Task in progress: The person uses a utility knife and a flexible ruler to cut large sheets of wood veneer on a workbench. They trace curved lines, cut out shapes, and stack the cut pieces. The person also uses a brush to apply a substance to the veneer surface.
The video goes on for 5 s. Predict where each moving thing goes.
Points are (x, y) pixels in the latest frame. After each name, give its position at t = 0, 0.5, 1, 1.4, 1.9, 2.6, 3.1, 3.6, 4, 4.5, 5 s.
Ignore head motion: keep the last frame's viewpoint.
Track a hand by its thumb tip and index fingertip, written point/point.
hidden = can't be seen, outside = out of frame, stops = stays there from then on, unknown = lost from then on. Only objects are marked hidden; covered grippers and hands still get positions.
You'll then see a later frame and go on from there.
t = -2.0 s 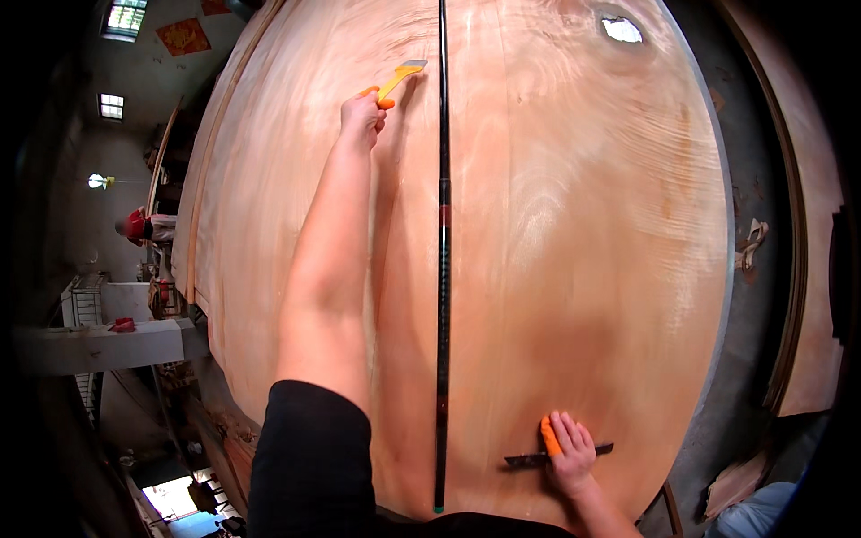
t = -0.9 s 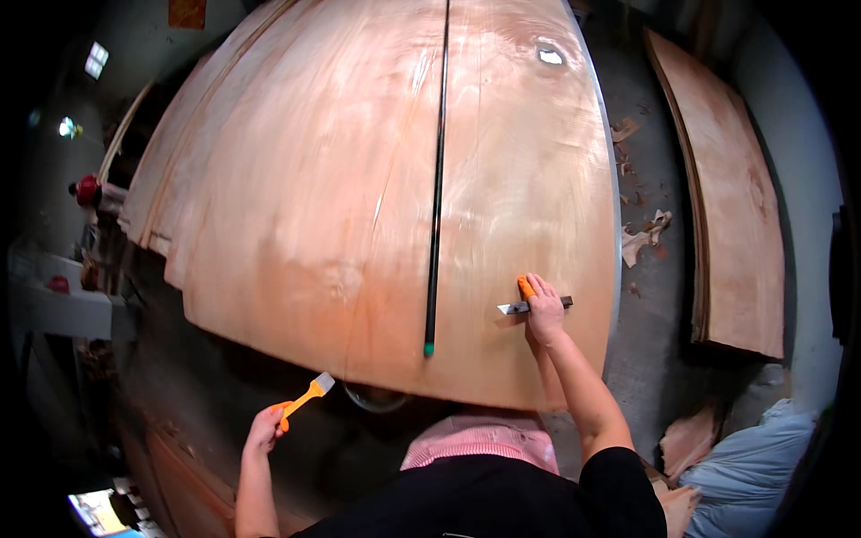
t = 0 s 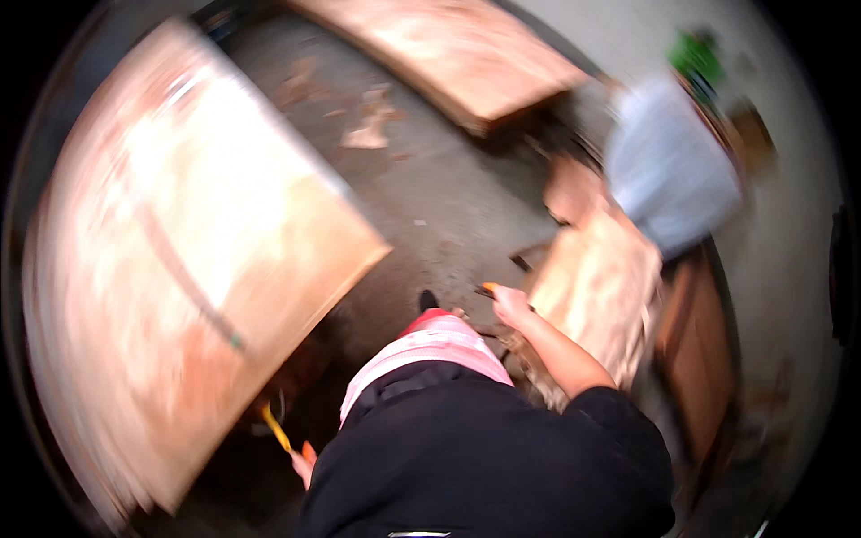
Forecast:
black utility knife: (495, 296) (597, 306) (631, 339) (644, 299) (545, 192) (456, 57) outside outside (212, 15) (191, 24) (168, 66)
small veneer sheet with cutouts: (592, 296) (592, 296) (585, 315) (613, 295) (555, 196) (420, 73) (348, 34) (262, 30) (225, 53) (215, 49) (207, 76)
left hand: (279, 434)/(285, 428) (318, 306)/(318, 306) (351, 275)/(345, 272) (359, 258)/(356, 255) (446, 159)/(453, 145) (407, 61)/(408, 62) (316, 28)/(316, 30) (237, 44)/(237, 44) (214, 59)/(215, 63) (220, 42)/(220, 46) (194, 86)/(196, 90)
right hand: (501, 299)/(491, 286) (593, 307)/(615, 304) (627, 339)/(630, 342) (639, 298)/(639, 305) (550, 197)/(550, 202) (461, 59)/(457, 57) outside outside (215, 11)/(209, 16) (193, 22)/(189, 26) (169, 65)/(168, 67)

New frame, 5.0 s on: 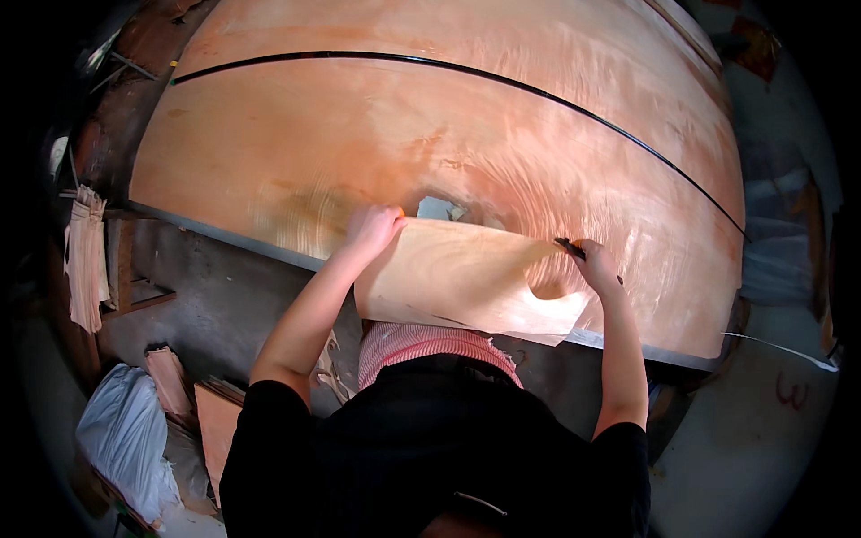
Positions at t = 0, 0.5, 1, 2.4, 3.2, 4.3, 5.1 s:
black utility knife: (577, 252) (566, 232) (428, 234) (437, 189) (499, 242) (544, 246) (434, 400)
small veneer sheet with cutouts: (471, 276) (472, 255) (464, 244) (452, 247) (463, 259) (468, 262) (390, 339)
left hand: (405, 222)/(398, 220) (410, 203)/(408, 180) (387, 204)/(379, 181) (410, 216)/(393, 187) (429, 224)/(434, 199) (425, 232)/(438, 218) (380, 309)/(384, 309)
right hand: (574, 252)/(576, 249) (566, 234)/(569, 225) (437, 253)/(436, 255) (450, 189)/(447, 186) (511, 259)/(511, 250) (543, 254)/(550, 246) (440, 405)/(437, 394)

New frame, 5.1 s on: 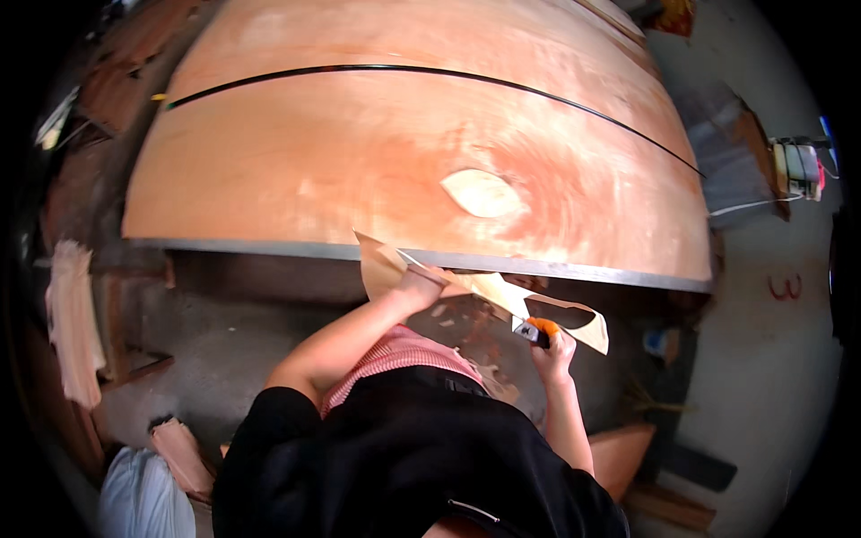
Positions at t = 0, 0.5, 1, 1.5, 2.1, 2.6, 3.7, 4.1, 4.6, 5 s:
black utility knife: (534, 334) (402, 410) (264, 391) (159, 349) (102, 295) (108, 307) (153, 395) (223, 402) (355, 376) (546, 332)
small veneer sheet with cutouts: (482, 289) (337, 360) (218, 337) (127, 319) (73, 313) (80, 311) (73, 322) stops
left hand: (446, 282)/(448, 283) (287, 363)/(288, 357) (190, 370)/(190, 369) (111, 359)/(113, 357) (64, 349)/(67, 350) (67, 342)/(63, 341) (145, 397)/(148, 394) (179, 351)/(180, 347) (321, 296)/(326, 287) (456, 293)/(458, 283)
right hand: (539, 339)/(537, 324) (410, 413)/(395, 397) (271, 398)/(259, 385) (158, 352)/(157, 345) (100, 300)/(104, 299) (107, 314)/(111, 313) (147, 400)/(155, 393) (219, 406)/(222, 397) (344, 378)/(349, 371) (537, 325)/(539, 317)

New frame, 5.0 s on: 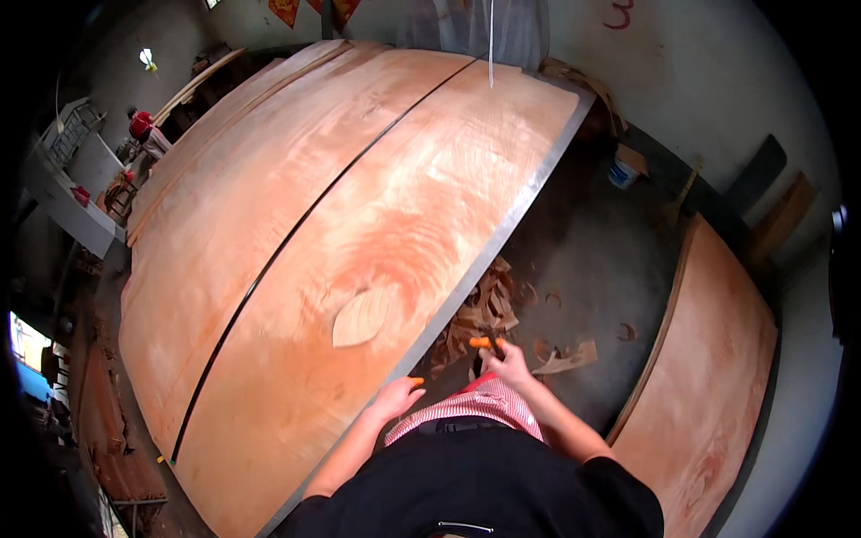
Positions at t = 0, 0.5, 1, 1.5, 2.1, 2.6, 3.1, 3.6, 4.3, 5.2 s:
black utility knife: (495, 346) (519, 38) (500, 49) (462, 142) (404, 299) (421, 313) (412, 296) (419, 299) (358, 309) (403, 327)
white tape strip: (491, 56) (491, 56) (489, 88) (466, 173) (415, 317) (411, 327) (399, 308) (412, 310) (354, 322) (399, 335)
left hand: (421, 394)/(419, 385) (419, 376)/(413, 374) (418, 389)/(409, 389) (409, 380)/(405, 381) (408, 313)/(413, 316) (391, 325)/(386, 325) (410, 326)/(390, 312) (412, 325)/(393, 303) (365, 339)/(343, 326) (404, 354)/(389, 338)
right hand: (482, 352)/(478, 344) (504, 41)/(502, 43) (483, 37)/(478, 44) (452, 138)/(451, 145) (410, 310)/(408, 309) (421, 323)/(426, 325) (410, 308)/(415, 313) (419, 309)/(426, 310) (362, 318)/(366, 323) (402, 337)/(407, 342)

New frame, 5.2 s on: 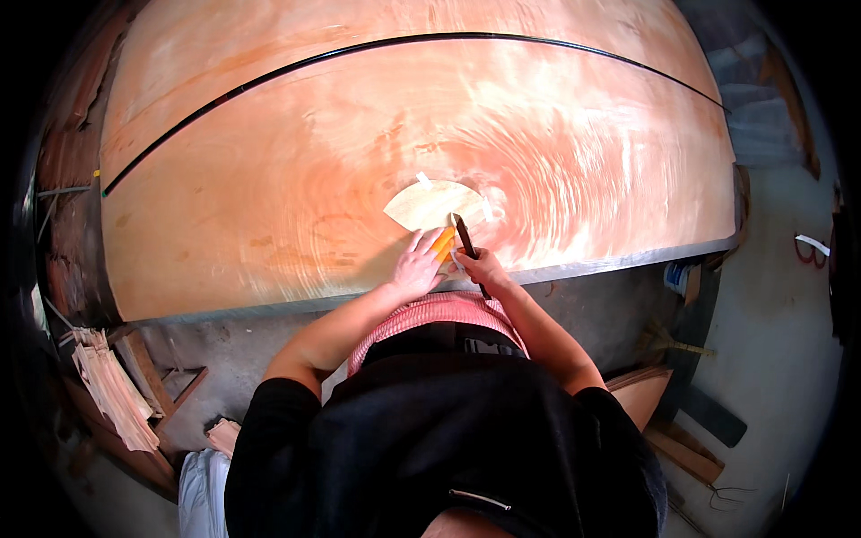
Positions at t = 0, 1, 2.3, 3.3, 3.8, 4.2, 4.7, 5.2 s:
black utility knife: (467, 243) (401, 190) (478, 286) (572, 254) (560, 248) (468, 235) (330, 223) (191, 244)
large wood veneer sheet: (404, 94) (404, 94) (396, 84) (436, 76) (448, 54) (372, 83) (336, 70) (336, 70)
white tape strip: (453, 242) (397, 216) hidden hidden hidden hidden hidden hidden
left hand: (444, 272)/(447, 243) (395, 247)/(388, 210) (288, 252)/(295, 262) (280, 278)/(289, 267) (272, 283)/(281, 271) (352, 325)/(361, 327) (290, 339)/(295, 339) (217, 376)/(223, 372)
right hand: (458, 253)/(454, 258) (403, 206)/(411, 198) (476, 290)/(473, 264) (564, 241)/(556, 248) (548, 241)/(542, 247) (570, 249)/(566, 251) (332, 240)/(323, 233) (196, 251)/(192, 252)

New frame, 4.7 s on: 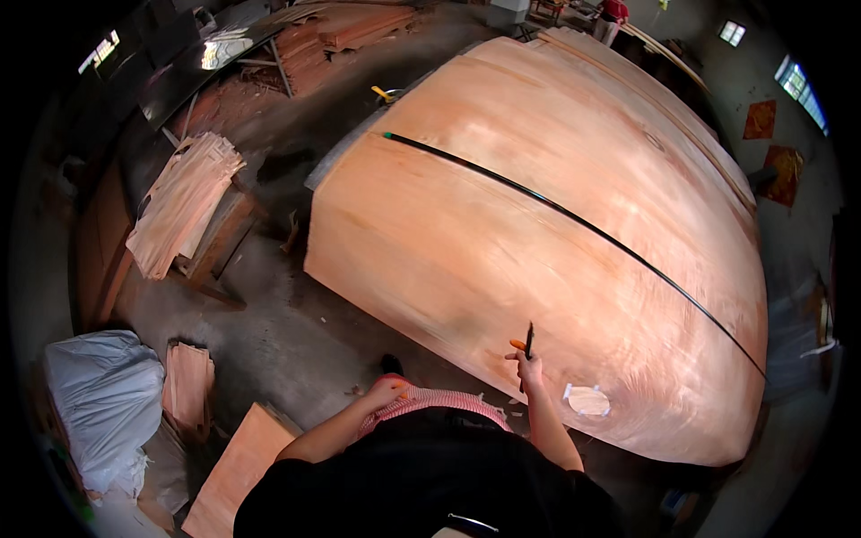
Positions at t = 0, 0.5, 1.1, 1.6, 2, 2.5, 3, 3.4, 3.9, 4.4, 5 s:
black utility knife: (529, 343) (416, 252) (422, 166) (369, 165) (322, 147) (338, 152) (385, 115) (468, 82) (471, 88) (439, 113) (396, 150)
long black rod with green tip: (605, 237) (605, 237) (542, 185) (479, 145) (444, 144) (436, 113) (473, 84) (473, 88) (447, 90) (392, 113) (389, 105)
large wood veneer sheet: (572, 256) (572, 256) (572, 256) (572, 256) (572, 256) (572, 256) (572, 256) (492, 96) (482, 82) (475, 106) (470, 118)
left hand: (406, 387)/(405, 391) (298, 343)/(304, 346) (275, 227)/(277, 233) (324, 149)/(328, 160) (314, 152)/(314, 159) (329, 115)/(334, 115) (374, 93)/(378, 97) (369, 94)/(372, 101) (363, 101)/(365, 105) (364, 112)/(361, 114) (376, 108)/(382, 113)
right hand: (520, 354)/(516, 346) (415, 260)/(408, 257) (417, 157)/(419, 157) (366, 159)/(366, 161) (314, 147)/(319, 144) (329, 154)/(334, 149) (386, 117)/(393, 112) (465, 83)/(474, 84) (461, 88)/(467, 91) (432, 113)/(436, 120) (412, 134)/(412, 139)

